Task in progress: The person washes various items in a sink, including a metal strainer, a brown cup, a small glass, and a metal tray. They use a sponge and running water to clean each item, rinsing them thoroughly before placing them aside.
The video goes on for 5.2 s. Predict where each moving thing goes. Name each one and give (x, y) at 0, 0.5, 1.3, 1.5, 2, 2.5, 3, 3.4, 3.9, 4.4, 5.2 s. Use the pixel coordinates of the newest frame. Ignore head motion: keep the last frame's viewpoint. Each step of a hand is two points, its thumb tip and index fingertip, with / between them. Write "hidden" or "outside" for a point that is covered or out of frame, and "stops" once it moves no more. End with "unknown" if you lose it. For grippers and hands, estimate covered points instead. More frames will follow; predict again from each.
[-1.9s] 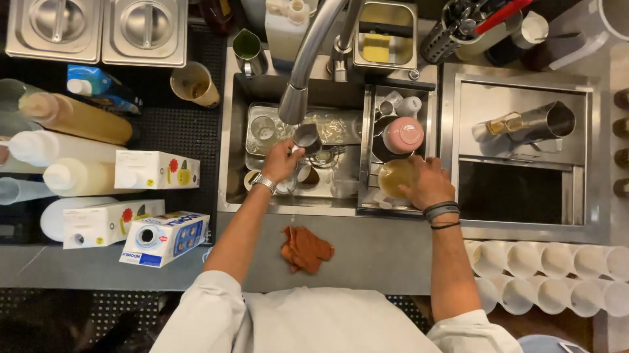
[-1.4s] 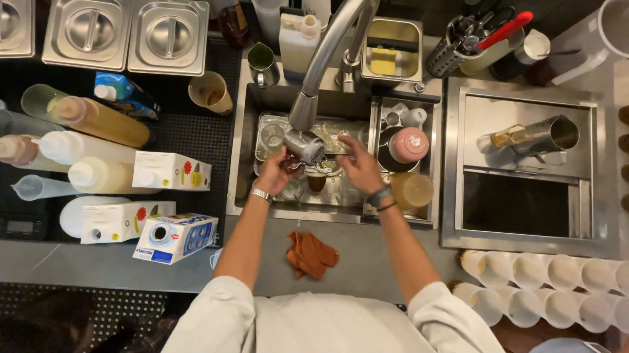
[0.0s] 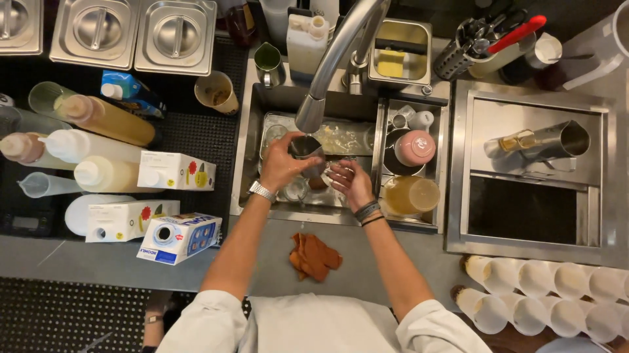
small steel cup: (307, 153) (311, 149) (317, 143) (311, 145) (324, 141) (412, 153) (391, 167) stops
brown ceramic cup: (316, 182) (316, 182) (316, 182) (316, 182) (316, 182) (317, 170) (317, 159) (304, 148) (304, 143) (307, 142) (302, 146)
small white ceramic pitcher: (265, 185) (265, 185) (265, 185) (265, 185) (265, 185) (265, 185) (265, 185) (265, 185) (265, 185) (265, 185) (281, 161)
left hand: (321, 163)/(303, 138) (313, 137)/(297, 114) (325, 141)/(299, 130) (313, 137)/(294, 131) (311, 131)/(309, 129) (327, 185)/(326, 176) (329, 169)/(314, 165) (298, 137)/(298, 140) (319, 151)/(292, 129) (282, 154)/(283, 140) (281, 163)/(264, 171)
right hand: (355, 161)/(340, 161) (346, 162)/(335, 161) (348, 156)/(340, 154) (341, 151)/(339, 148) (320, 153)/(340, 123) (403, 159)/(426, 141) (381, 173)/(393, 151) (340, 151)/(336, 140) (337, 147)/(322, 146) (320, 133)/(311, 131) (297, 143)/(302, 131)

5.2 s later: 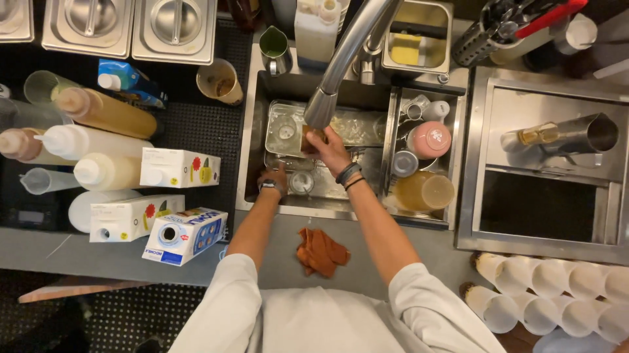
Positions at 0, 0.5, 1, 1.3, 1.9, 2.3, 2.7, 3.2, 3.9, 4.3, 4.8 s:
brown ceramic cup: (313, 138) (426, 123) (444, 102) (441, 101) (444, 102) (444, 102) (444, 102) (444, 102) (444, 102) hidden hidden
small white ceramic pitcher: (291, 154) (300, 140) (320, 132) (316, 129) (324, 132) (303, 127) (325, 136) (458, 111) (455, 93) (442, 100) (442, 102)
clear glass pitcher: hidden hidden hidden (381, 127) (381, 127) (381, 127) (381, 127) (371, 124) (360, 122) (341, 112) (314, 137)
left hand: (290, 156)/(272, 163) (310, 150)/(295, 132) (333, 141)/(312, 136) (328, 134)/(310, 123) (338, 132)/(321, 118) (321, 137)/(296, 112) (308, 117)/(328, 121) (378, 135)/(384, 116) (367, 138)/(356, 129) (360, 127)/(338, 128) (320, 146)/(303, 149)
right hand: (306, 135)/(312, 121) (417, 132)/(429, 108) (435, 106)/(452, 91) (432, 108)/(449, 91) (352, 153)/(349, 145) (345, 149)/(341, 141) (321, 136)/(329, 116) (445, 121)/(461, 102) (445, 101)/(458, 81) (432, 111)/(448, 91) (429, 114)/(449, 93)

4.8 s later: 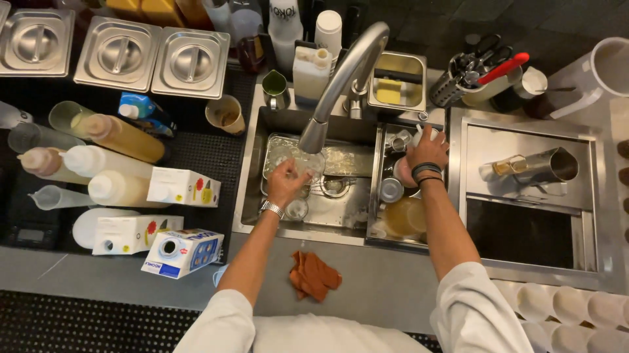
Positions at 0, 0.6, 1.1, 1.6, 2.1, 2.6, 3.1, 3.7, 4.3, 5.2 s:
clear glass pitcher: (307, 165) (323, 168) (314, 170) (309, 167) (314, 169) (325, 175) (316, 177) (337, 165) (417, 149) (399, 140)
left hand: (312, 173)/(296, 176) (330, 172)/(316, 156) (293, 151)/(322, 162) (309, 163)/(297, 148) (315, 172)/(295, 155) (329, 179)/(310, 158) (317, 178)/(300, 156) (321, 160)/(339, 161) (309, 190)/(309, 184) (316, 191)/(301, 190)
right hand: (410, 148)/(426, 130) (377, 146)/(388, 127) (348, 153)/(334, 150) (366, 167)/(339, 165) (364, 170)/(340, 167) (363, 165)/(339, 165) (357, 165)/(331, 166) (324, 165)/(356, 148) (418, 169)/(417, 124) (401, 161)/(397, 116)

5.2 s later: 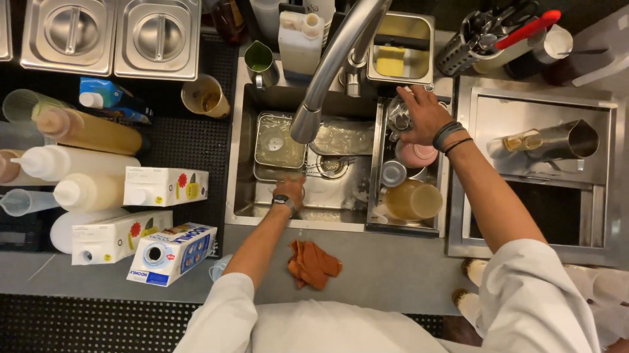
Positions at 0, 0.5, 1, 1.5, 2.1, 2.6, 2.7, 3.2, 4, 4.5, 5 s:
oblong steel tray: (341, 137) (341, 137) (341, 137) (341, 137) (341, 137) (347, 133) (348, 135) (339, 131) (317, 151) (327, 149) (329, 149)
small clear glass: (274, 142) (274, 142) (275, 140) (295, 145) (279, 143) stops
yellow and green sponge: (390, 61) (390, 61) (390, 61) (390, 61) (384, 61) (379, 56) (378, 55) (380, 54) (397, 55) stops
left hand: (311, 175)/(295, 173) (298, 206)/(299, 180) (285, 148)/(269, 126) (302, 156)/(293, 129) (288, 152)/(268, 123) (327, 130)/(330, 119) (332, 129)/(334, 119) (326, 129)/(321, 127) (293, 134)/(294, 133) (309, 130)/(313, 129) (299, 138)/(305, 130)
right hand: (403, 139)/(399, 88) (407, 146)/(403, 97) (358, 135)/(353, 122) (352, 92)/(344, 103) (378, 68)/(396, 68) (377, 65)/(387, 65) (379, 60)/(388, 62) (383, 54)/(395, 55) (345, 114)/(348, 123) (306, 140)/(300, 128) (304, 146)/(306, 131)

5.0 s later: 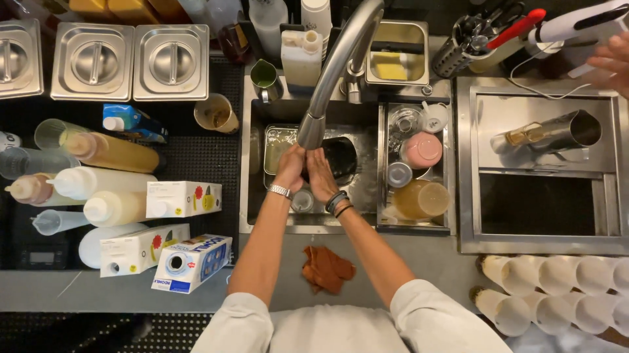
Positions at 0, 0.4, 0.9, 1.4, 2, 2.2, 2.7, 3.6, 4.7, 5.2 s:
oblong steel tray: (332, 158) (301, 174) (337, 148) (329, 177) (318, 174) (319, 173) (293, 146) (400, 137) (391, 136) (397, 136)
left hand: (303, 150)/(309, 142) (268, 159)/(279, 150) (285, 146)/(299, 144) (310, 135)/(313, 141) (295, 152)/(298, 152) (290, 154)/(293, 155) (232, 134)/(242, 136) (383, 184)/(385, 163) (385, 181)/(385, 159) (390, 182)/(390, 167)
right hand: (308, 157)/(309, 143) (330, 149)/(336, 142) (381, 118)/(370, 108) (340, 225)/(326, 220) (346, 180)/(348, 177) (351, 179)/(346, 178) (348, 155)/(347, 149) (399, 176)/(407, 172) (383, 174)/(387, 148) (389, 179)/(393, 153)

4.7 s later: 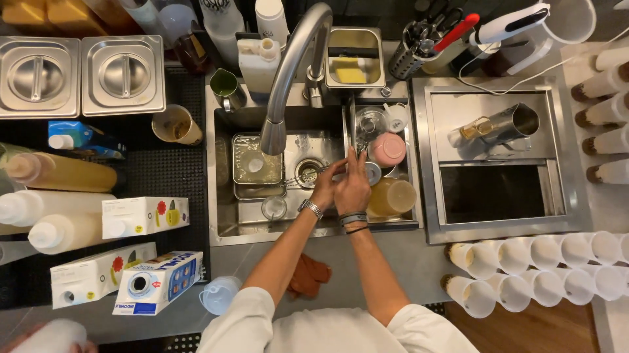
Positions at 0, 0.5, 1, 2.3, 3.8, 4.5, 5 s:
oblong steel tray: (353, 137) (353, 136) (354, 139) (319, 160) stops
small clear glass: (254, 164) (254, 164) (254, 164) (255, 157) (298, 177) (280, 182) (293, 185)
yellow and green sponge: (350, 71) (350, 71) (350, 71) (350, 71) (324, 113) (288, 179) (297, 186)
left hand: (352, 181)/(350, 160) (357, 181)/(355, 167) (354, 173)/(353, 168) (267, 166)/(247, 149) (309, 196)/(300, 173) (287, 200)/(286, 167) (292, 202)/(298, 170)
right hand: (348, 175)/(350, 149) (355, 179)/(356, 154) (356, 176)/(356, 155) (315, 135)/(316, 135) (344, 106)/(341, 99) (294, 180)/(288, 166) (297, 201)/(299, 198)

